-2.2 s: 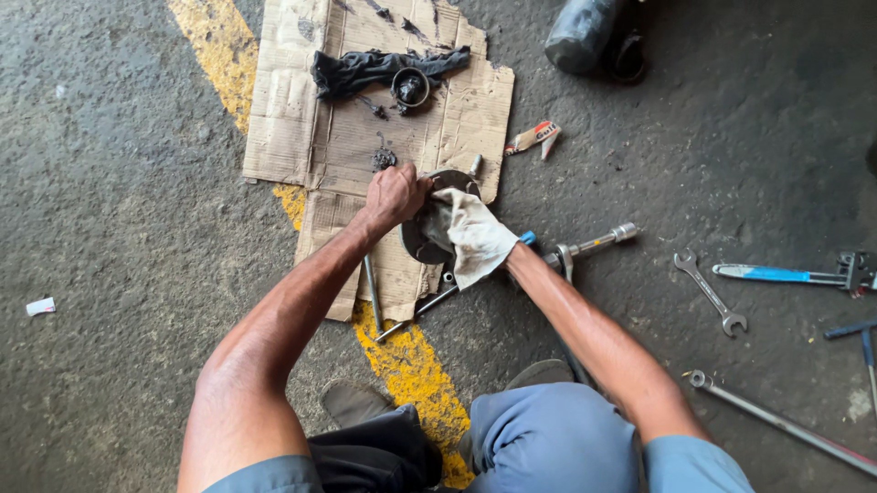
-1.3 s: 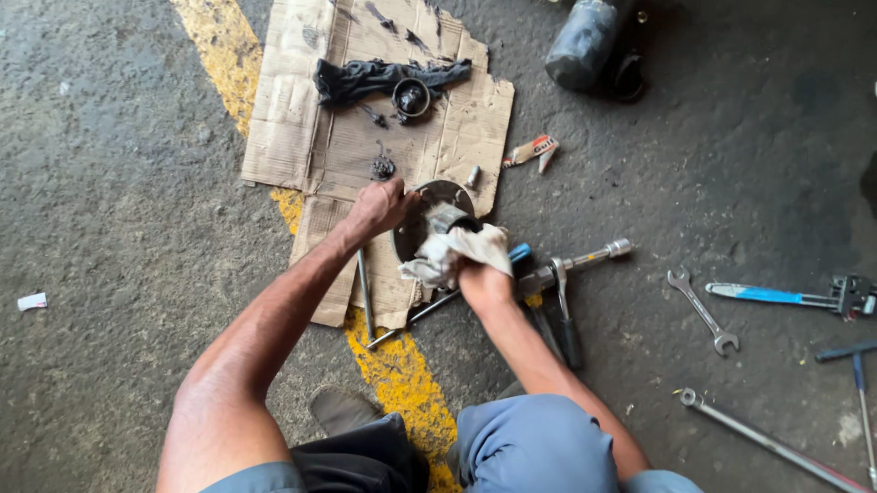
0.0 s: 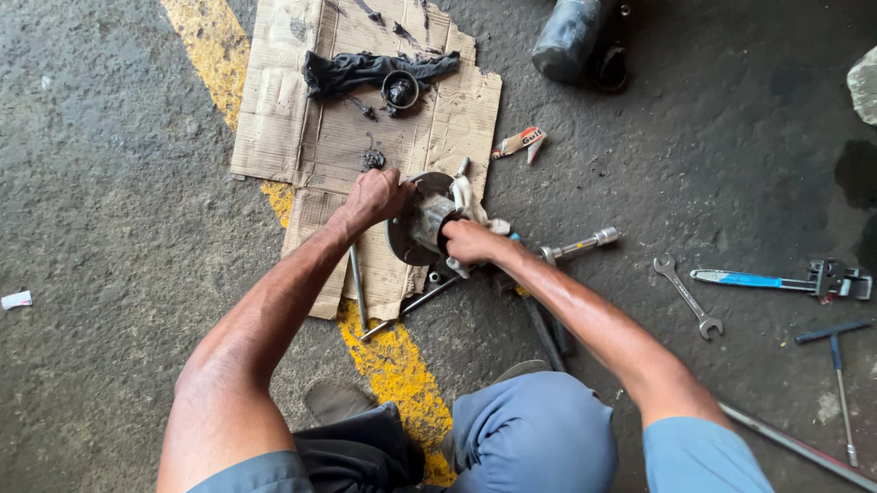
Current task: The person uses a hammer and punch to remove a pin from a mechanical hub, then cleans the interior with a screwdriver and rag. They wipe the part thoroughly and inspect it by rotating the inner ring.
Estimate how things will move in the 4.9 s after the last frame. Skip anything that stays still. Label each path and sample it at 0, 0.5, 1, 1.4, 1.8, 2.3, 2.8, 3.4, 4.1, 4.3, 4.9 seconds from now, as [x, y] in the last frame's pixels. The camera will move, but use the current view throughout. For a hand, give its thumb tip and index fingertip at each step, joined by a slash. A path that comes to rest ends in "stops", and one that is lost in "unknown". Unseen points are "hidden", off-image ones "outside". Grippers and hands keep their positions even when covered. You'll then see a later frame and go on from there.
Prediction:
stained white rag: [471, 212] [446, 260] [469, 246] [517, 226] [482, 205] [480, 203] [484, 197] [447, 244] [481, 233] [517, 223] [478, 197]
left hand: [413, 185]/[394, 189] [415, 186]/[398, 186] [417, 187]/[400, 191] [415, 187]/[398, 187] [413, 189]/[396, 191] [412, 189]/[395, 190] [411, 190]/[394, 194] [407, 191]/[390, 194] [374, 206]/[381, 196] [383, 205]/[375, 204] [393, 191]/[388, 213]
right hand: [459, 248]/[454, 249] [457, 227]/[463, 226] [496, 248]/[489, 222] [544, 232]/[527, 222] [458, 255]/[462, 254] [456, 240]/[457, 241] [468, 243]/[472, 242] [454, 224]/[448, 219] [503, 224]/[495, 218] [549, 222]/[539, 206] [446, 223]/[449, 216]

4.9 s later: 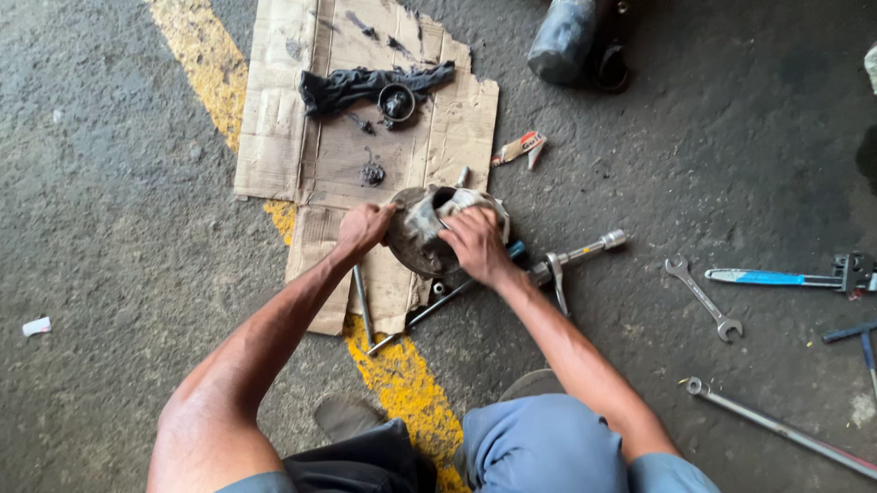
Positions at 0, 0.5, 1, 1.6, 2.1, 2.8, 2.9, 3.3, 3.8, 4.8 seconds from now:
flanged metal wheel hub: [438, 230] [456, 181] [460, 155] [483, 150] [483, 157] [480, 156] stops
stained white rag: [474, 208] [510, 188] [560, 129] [516, 188] [513, 191] [508, 193] [504, 195] [482, 189] [470, 188] [500, 205]
left hand: [390, 205]/[386, 226] [433, 173]/[407, 177] [456, 130]/[444, 126] [491, 134]/[482, 123] [487, 130]/[476, 123] [484, 130]/[471, 125] [482, 131]/[470, 126] [477, 132]/[464, 128] stops
right hand: [443, 236]/[446, 228] [466, 149]/[459, 143] [608, 114]/[596, 99] [464, 200]/[466, 199] [491, 177]/[479, 174] [465, 194]/[470, 192] [465, 193]/[470, 193] [486, 188]/[471, 186] [479, 177]/[463, 175] [521, 211]/[518, 215]

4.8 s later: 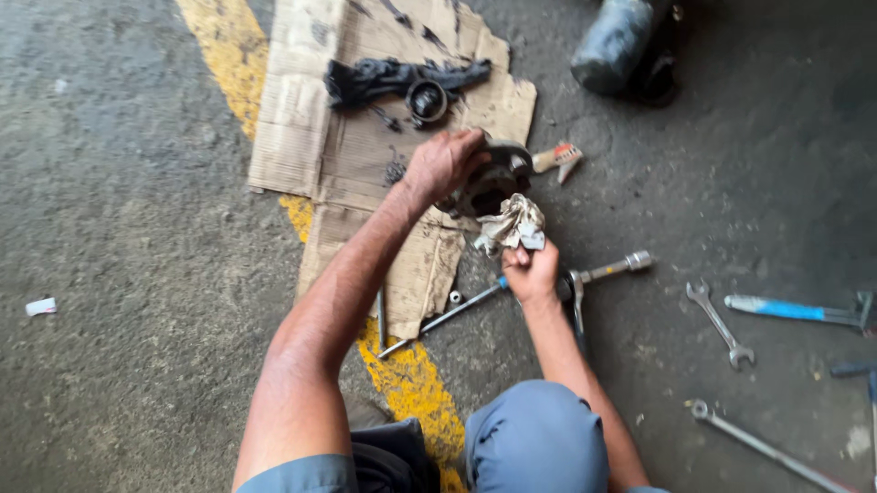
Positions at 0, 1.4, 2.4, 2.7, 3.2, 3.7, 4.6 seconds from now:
flanged metal wheel hub: [486, 179] [488, 177] [481, 199] [481, 182] stops
stained white rag: [510, 225] [437, 228] [524, 268] [486, 242] [471, 242] [474, 239] [468, 273]
right hand: [531, 232]/[528, 237] [474, 196]/[479, 202] [541, 245]/[538, 247] [501, 223]/[497, 220] [487, 241]/[488, 236] [482, 237]/[487, 231] [477, 197]/[484, 203]

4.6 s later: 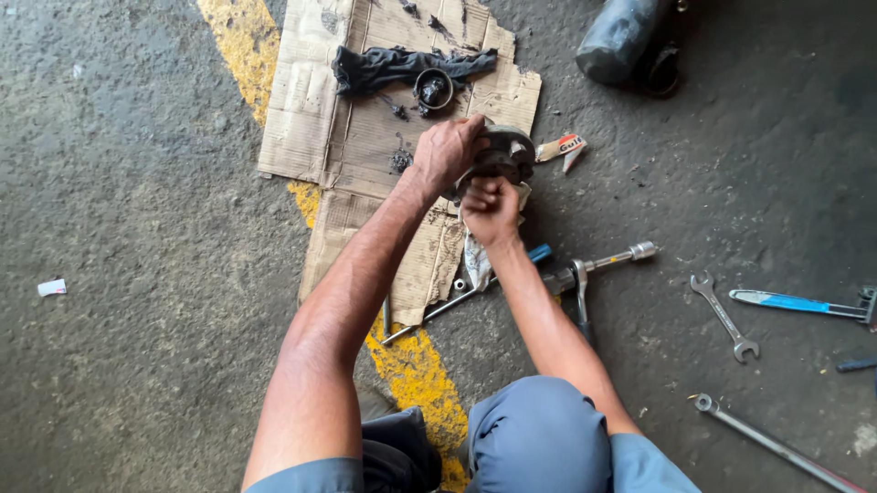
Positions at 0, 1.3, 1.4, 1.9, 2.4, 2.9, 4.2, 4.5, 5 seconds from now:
stained white rag: [478, 255] [469, 237] [450, 215] [538, 268] [578, 223] [528, 205] [581, 214] stops
left hand: [487, 139]/[478, 129] [486, 140]/[475, 129] [488, 138]/[477, 128] [484, 137]/[471, 128] [470, 141]/[467, 125] [472, 138]/[469, 126] [518, 132]/[518, 120] stops
right hand: [491, 179]/[497, 185] [471, 210]/[460, 214] [468, 197]/[464, 195] [573, 268]/[565, 259] [572, 238]/[567, 228] [534, 213]/[531, 206] [519, 151]/[530, 156] [524, 151]/[530, 157] [540, 156]/[535, 151]

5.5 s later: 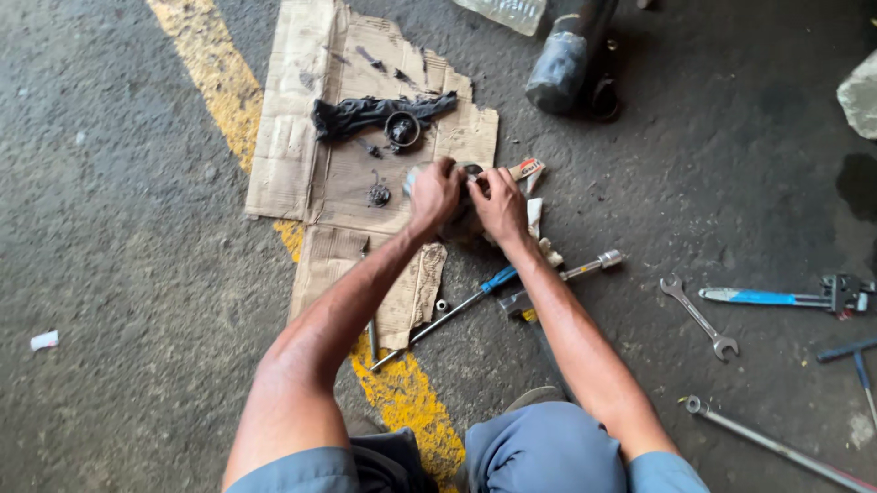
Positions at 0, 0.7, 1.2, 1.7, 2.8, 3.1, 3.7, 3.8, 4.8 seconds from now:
flanged metal wheel hub: [458, 203] [431, 227] [432, 235] [436, 235] stops
left hand: [459, 167]/[452, 162] [404, 214]/[411, 207] [414, 213]/[417, 208] [417, 212]/[421, 208] stops
right hand: [468, 181]/[480, 177] [438, 205]/[447, 206] [437, 211]/[447, 208] [439, 200]/[447, 200] [437, 201]/[438, 205] [441, 198]/[444, 202] [444, 205]/[445, 206] [443, 203]/[452, 209] [445, 211]/[456, 207]

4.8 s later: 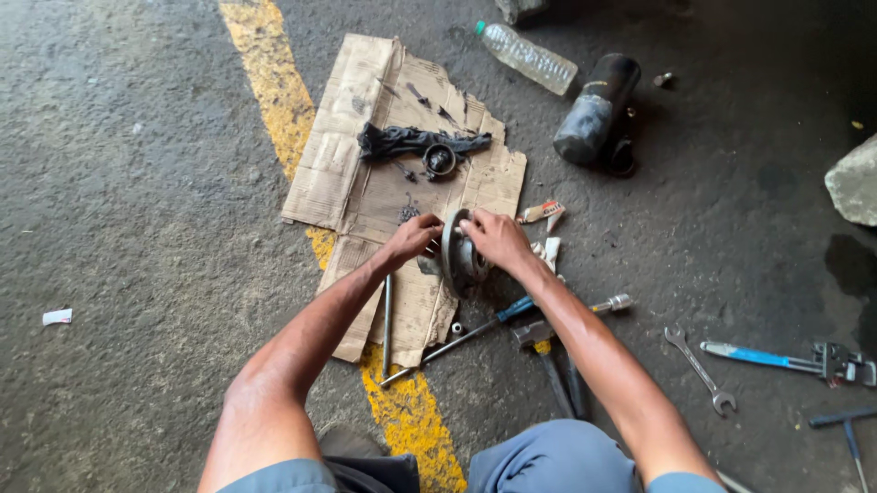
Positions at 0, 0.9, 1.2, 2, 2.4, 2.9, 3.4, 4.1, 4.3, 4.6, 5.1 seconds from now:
left hand: [441, 224]/[443, 229] [440, 221]/[438, 244] [426, 230]/[423, 239] [441, 294]/[452, 302] [445, 293]/[448, 303] [444, 295]/[449, 306] [442, 292]/[448, 303] [440, 288]/[446, 300] [442, 288]/[448, 304] [444, 284]/[447, 297] [443, 285]/[447, 306]
right hand: [468, 227]/[477, 227] [456, 244]/[468, 238] [452, 246]/[463, 237] [469, 290]/[474, 304] [467, 292]/[468, 308] [465, 290]/[468, 309] [468, 288]/[472, 305] [467, 293]/[475, 295] [466, 289]/[473, 303] stops

